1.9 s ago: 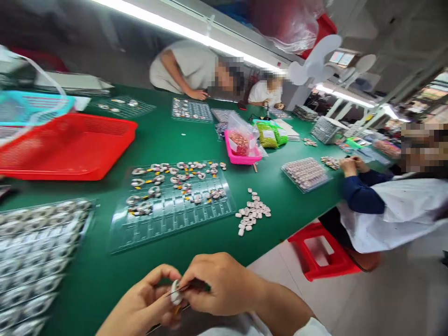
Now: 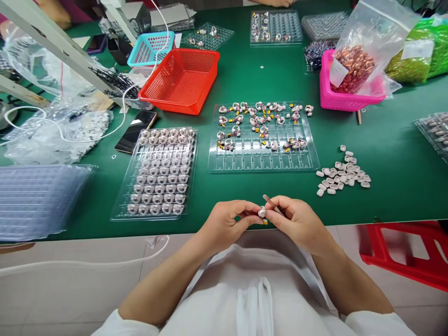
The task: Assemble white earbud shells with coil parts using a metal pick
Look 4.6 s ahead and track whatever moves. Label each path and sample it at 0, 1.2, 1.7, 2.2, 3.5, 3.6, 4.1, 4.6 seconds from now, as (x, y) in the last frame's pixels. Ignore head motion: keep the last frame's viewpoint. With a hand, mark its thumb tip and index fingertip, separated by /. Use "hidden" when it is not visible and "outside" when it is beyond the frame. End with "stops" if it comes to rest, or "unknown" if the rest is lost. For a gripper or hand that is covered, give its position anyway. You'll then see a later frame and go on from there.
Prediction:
white earbud shell with coil parts: (262, 213) (261, 209) (259, 216) (256, 214) (252, 208) stops
metal tweezers: (273, 205) (280, 219) (268, 228) (304, 208) (302, 226) (302, 225) (303, 225) (299, 216)
left hand: (259, 218)/(263, 215) (262, 216)/(259, 211) (260, 218)/(264, 216) (261, 212)/(262, 207) (256, 204)/(257, 200) stops
right hand: (265, 211)/(265, 217) (269, 221)/(263, 220) (271, 224)/(259, 220) (294, 210)/(280, 205) (287, 227)/(285, 216) (288, 227)/(285, 215) (286, 226)/(284, 215) (286, 220)/(282, 211)

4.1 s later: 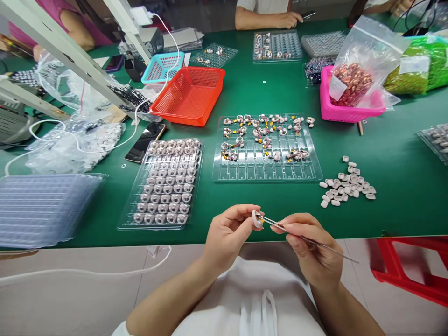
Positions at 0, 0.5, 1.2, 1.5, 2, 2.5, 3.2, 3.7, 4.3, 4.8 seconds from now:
white earbud shell with coil parts: (257, 220) (258, 222) (260, 222) (259, 222) (257, 223) (259, 227) (263, 228) (267, 228) (268, 232) (268, 228)
metal tweezers: (307, 239) (303, 229) (304, 230) (302, 231) (298, 227) (297, 226) (284, 223) (285, 221) (289, 223) (298, 219)
left hand: (260, 216)/(260, 210) (260, 218)/(261, 213) (260, 219)/(262, 214) (260, 219)/(260, 213) (262, 219)/(262, 215) (264, 222)/(264, 221) (266, 225)/(269, 219) (265, 228)/(271, 216) (268, 231)/(272, 220) (269, 227)/(272, 220)
right hand: (290, 239)/(288, 229) (289, 233)/(285, 224) (292, 229)/(291, 223) (292, 235)/(293, 227) (293, 227)/(291, 222) (296, 227)/(292, 225) (264, 231)/(269, 225) (269, 223)/(269, 228) (269, 228)/(275, 228) (281, 229)/(275, 225)

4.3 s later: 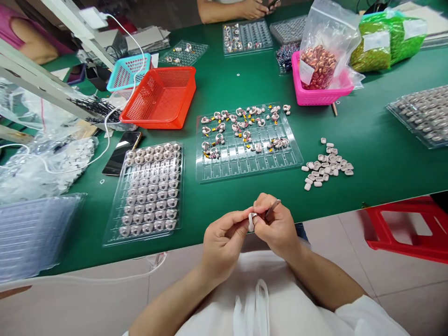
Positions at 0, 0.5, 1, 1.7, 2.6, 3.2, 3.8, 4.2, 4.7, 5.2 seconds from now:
white earbud shell with coil parts: (251, 222) (250, 218) (252, 224) (248, 218) (251, 220) (253, 221) (246, 218) (240, 218) stops
metal tweezers: (271, 210) (279, 205) (265, 208) (271, 206) (265, 203) (269, 206) (277, 205) (298, 211) (286, 217) (285, 217)
left hand: (251, 221)/(253, 210) (249, 217)/(254, 210) (250, 221)/(257, 215) (247, 215)/(247, 208) (249, 221)/(248, 214) (250, 222)/(253, 212) (247, 218)/(249, 214) (241, 216)/(243, 213) stops
right hand: (253, 218)/(258, 217) (263, 217)/(259, 214) (253, 223)/(254, 227) (254, 219)/(255, 219) (251, 222)/(256, 215) (255, 220)/(257, 214) (264, 214)/(257, 216) (300, 208)/(277, 206) (284, 223)/(274, 215) (281, 220)/(272, 215)

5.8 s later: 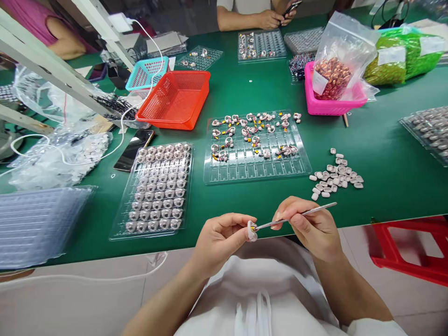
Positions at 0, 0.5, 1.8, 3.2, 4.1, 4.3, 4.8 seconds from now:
white earbud shell with coil parts: (252, 231) (258, 237) (261, 226) (254, 214) (247, 214) (250, 217) (252, 220)
metal tweezers: (295, 217) (288, 210) (304, 291) (317, 189) (269, 215) (281, 216) (279, 218)
left hand: (255, 228)/(256, 223) (260, 236)/(262, 229) (264, 223)/(261, 222) (258, 211)/(260, 209) (253, 212)/(254, 209) (254, 214)/(255, 211) (253, 219)/(255, 213)
right hand: (293, 216)/(283, 219) (288, 206)/(281, 215) (284, 266)/(276, 264) (314, 189)/(314, 192) (267, 220)/(261, 214) (264, 221)/(262, 217) (260, 222)/(257, 216)

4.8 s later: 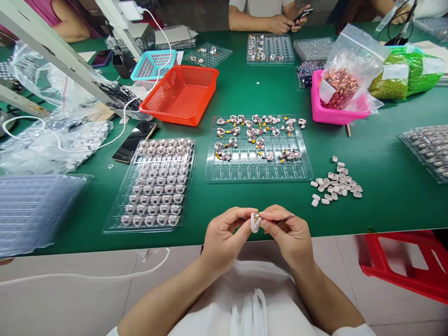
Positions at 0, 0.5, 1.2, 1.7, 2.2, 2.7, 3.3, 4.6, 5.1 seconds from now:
white earbud shell with coil parts: (254, 222) (260, 221) (261, 220) (259, 220) (260, 224) (260, 228) (261, 227) (265, 226) (269, 227)
small white earbud cap: (258, 222) (263, 221) (266, 221) (266, 223) (267, 226) (265, 226) (265, 225) (268, 224) (270, 224)
left hand: (256, 221)/(258, 215) (258, 222)/(260, 213) (264, 219)/(262, 212) (259, 221)/(259, 213) (260, 224)/(262, 217) (259, 227)/(263, 217) (260, 228)/(263, 217) (262, 226)/(271, 217) (257, 228)/(276, 214)
right hand: (262, 224)/(260, 218) (264, 222)/(262, 215) (267, 225)/(272, 225) (270, 227)/(269, 222) (270, 229)/(270, 224) (268, 229)/(270, 224) (266, 226)/(269, 222) (270, 225)/(265, 217) (271, 226)/(263, 219)

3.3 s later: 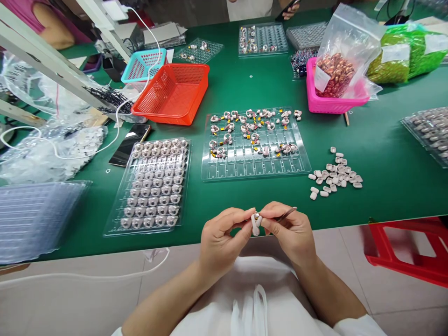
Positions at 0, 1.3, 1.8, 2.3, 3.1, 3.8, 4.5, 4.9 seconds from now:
white earbud shell with coil parts: (255, 224) (260, 223) (263, 223) (265, 224) (260, 231) (257, 237) (257, 220) (259, 220)
metal tweezers: (284, 216) (283, 214) (283, 214) (283, 217) (279, 227) (278, 235) (275, 234) (270, 237)
small white earbud cap: (259, 221) (263, 220) (265, 220) (266, 221) (262, 227) (261, 231) (258, 218) (261, 218)
left hand: (254, 225)/(257, 213) (257, 223)/(265, 213) (252, 224)/(270, 210) (257, 227)/(267, 212) (260, 230)/(262, 219) (259, 231)/(260, 222) (257, 218)/(259, 211) (259, 217)/(263, 213)
right hand: (261, 222)/(262, 218) (265, 221)/(259, 214) (266, 222)/(258, 215) (267, 221)/(262, 219) (266, 229)/(260, 223) (265, 236)/(259, 227) (268, 229)/(259, 216) (261, 224)/(259, 215)

